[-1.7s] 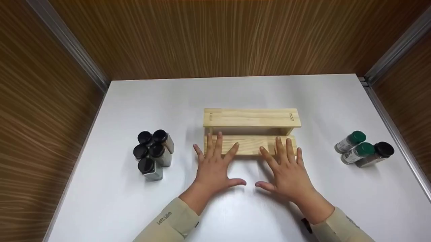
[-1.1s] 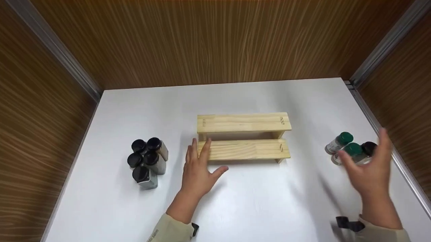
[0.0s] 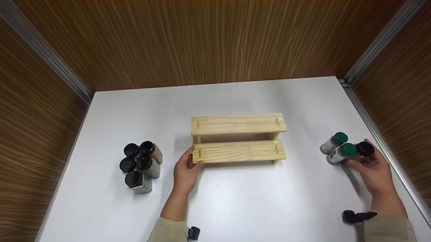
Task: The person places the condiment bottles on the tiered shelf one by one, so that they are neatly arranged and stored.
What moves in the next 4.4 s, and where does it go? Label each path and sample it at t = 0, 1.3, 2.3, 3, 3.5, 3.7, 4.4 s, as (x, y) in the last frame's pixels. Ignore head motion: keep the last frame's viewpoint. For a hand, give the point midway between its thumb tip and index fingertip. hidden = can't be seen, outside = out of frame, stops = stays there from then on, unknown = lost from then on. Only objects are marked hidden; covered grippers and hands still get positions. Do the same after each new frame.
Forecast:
black-capped jar of brown spice: (360, 152) (367, 169) (310, 142) (277, 130) (252, 125) (246, 123) (224, 115)
right hand: (359, 148) (368, 165) (313, 137) (279, 125) (255, 120) (249, 119) (226, 110)

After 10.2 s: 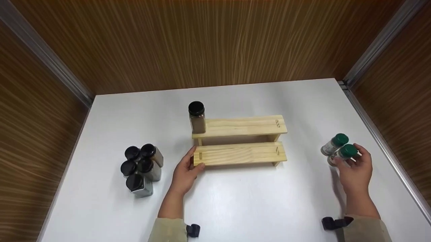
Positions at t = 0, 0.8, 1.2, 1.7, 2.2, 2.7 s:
green-capped spice bottle: (342, 155) (339, 156) (337, 151) (329, 138) (319, 128) (307, 121)
right hand: (348, 149) (346, 151) (343, 145) (335, 132) (324, 123) (313, 114)

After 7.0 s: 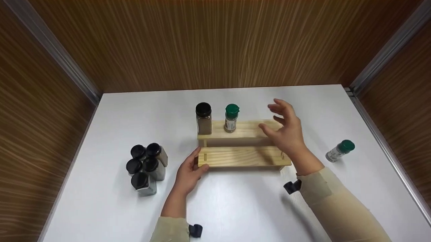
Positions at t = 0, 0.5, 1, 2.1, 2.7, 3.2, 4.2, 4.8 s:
green-capped spice bottle: (340, 151) (340, 151) (340, 151) (340, 151) (341, 150) (340, 150) (329, 146) (323, 134)
right hand: (270, 111) (304, 116) (340, 130) (347, 145) (344, 146) (343, 146) (332, 141) (326, 128)

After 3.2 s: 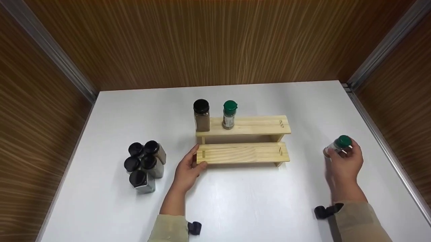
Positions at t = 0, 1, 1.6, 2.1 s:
green-capped spice bottle: (337, 146) (326, 141) (321, 129) (310, 117)
right hand: (341, 141) (330, 137) (324, 124) (313, 111)

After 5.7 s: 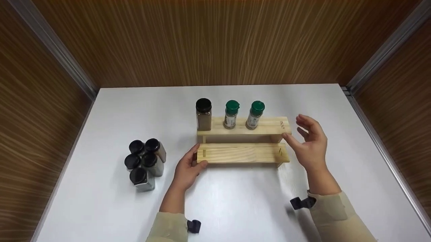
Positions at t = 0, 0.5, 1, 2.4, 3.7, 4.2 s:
black-capped square spice jar: (142, 179) (142, 179) (142, 179) (142, 179) (145, 182) (150, 185)
left hand: (207, 150) (207, 151) (207, 151) (166, 165) (149, 175) (154, 178)
right hand: (294, 124) (296, 139) (288, 146) (284, 148) stops

